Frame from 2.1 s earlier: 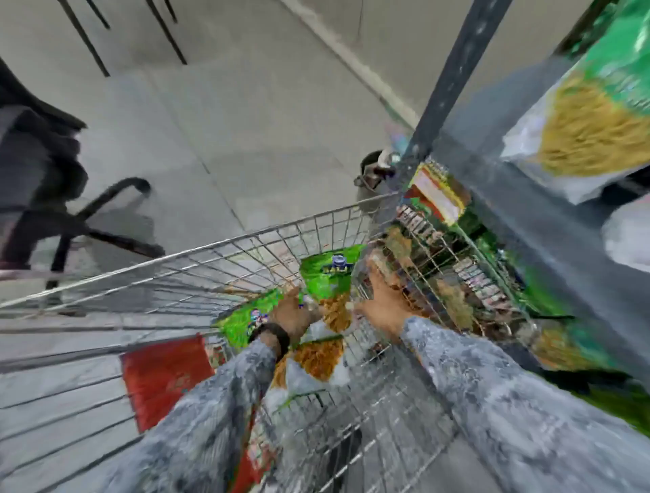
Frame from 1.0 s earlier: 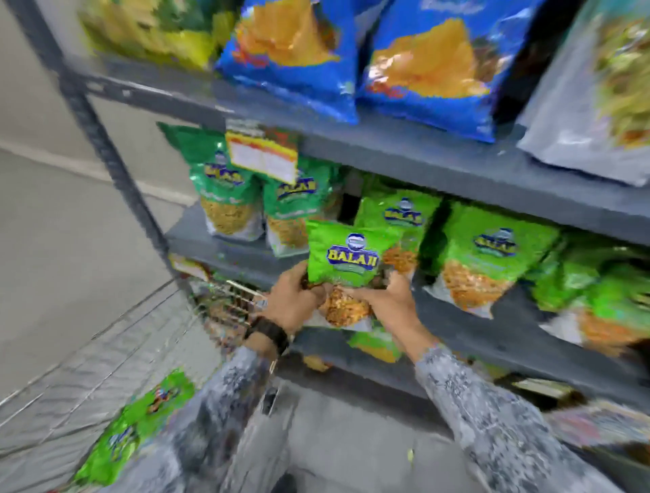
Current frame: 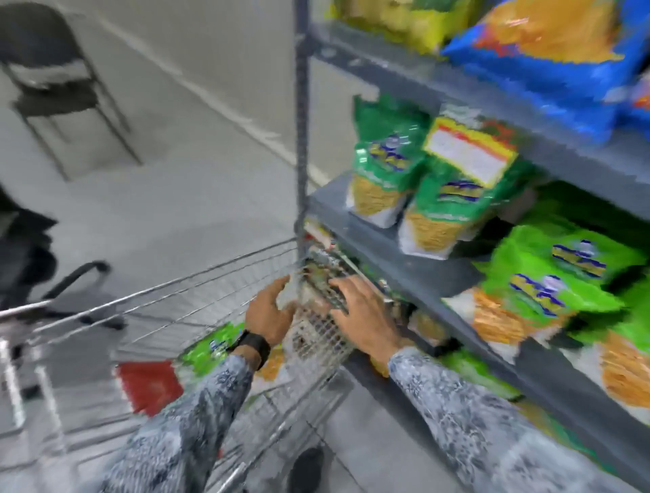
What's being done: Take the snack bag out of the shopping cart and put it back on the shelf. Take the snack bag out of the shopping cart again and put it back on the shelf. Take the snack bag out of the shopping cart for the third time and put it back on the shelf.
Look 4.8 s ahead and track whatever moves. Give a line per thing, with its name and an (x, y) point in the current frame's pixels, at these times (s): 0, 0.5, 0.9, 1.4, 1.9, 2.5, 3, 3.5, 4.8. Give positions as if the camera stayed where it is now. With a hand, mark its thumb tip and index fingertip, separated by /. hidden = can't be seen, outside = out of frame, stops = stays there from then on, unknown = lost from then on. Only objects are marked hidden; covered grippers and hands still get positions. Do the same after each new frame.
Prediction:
green Balaji Chana Jor Garam bag: (266, 361) (260, 349) (265, 345) (399, 305) outside outside outside stops
green Balaji Chana Jor Garam bag: (215, 351) (215, 351) (215, 351) (215, 351) (215, 351) (215, 351) (215, 351) (226, 362) (458, 339)
left hand: (298, 304)/(288, 280) (246, 356)/(235, 358) (252, 349)/(247, 356) (375, 340)/(375, 319) (639, 403)/outside (642, 409)/(634, 366) (279, 318)/(259, 281) (224, 371)/(212, 380) (436, 369)/(436, 367)
right hand: (335, 311)/(333, 283) (273, 348)/(276, 347) (266, 344)/(281, 342) (412, 344)/(421, 339) outside outside (336, 330)/(323, 278) (249, 358)/(253, 343) (484, 390)/(486, 375)

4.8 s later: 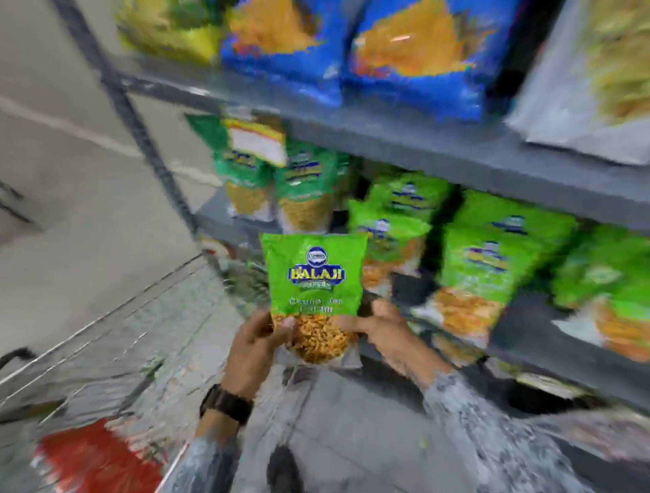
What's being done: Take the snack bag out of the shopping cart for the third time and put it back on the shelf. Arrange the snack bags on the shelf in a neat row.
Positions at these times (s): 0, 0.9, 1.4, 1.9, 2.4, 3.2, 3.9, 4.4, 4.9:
green Balaji Chana Jor Garam bag: (479, 280) (479, 280) (479, 280) (479, 280) (479, 280) (489, 282) (493, 277) stops
green Balaji Chana Jor Garam bag: (316, 297) (610, 323) (612, 326) (614, 322) (617, 322) (641, 329) stops
left hand: (294, 328)/(295, 326) (636, 326)/(629, 300) outside/(640, 281) (583, 375)/(572, 348) (638, 279)/(615, 271) (474, 226)/(475, 229) (475, 237)/(467, 228) (456, 320)/(449, 279) (356, 204)/(358, 196)
right hand: (334, 329)/(336, 317) (622, 385)/(639, 367) (645, 378)/outside outside (618, 380)/(637, 379) (484, 330)/(496, 341) (542, 245)/(552, 254) (488, 325)/(508, 310) (370, 292)/(384, 285)

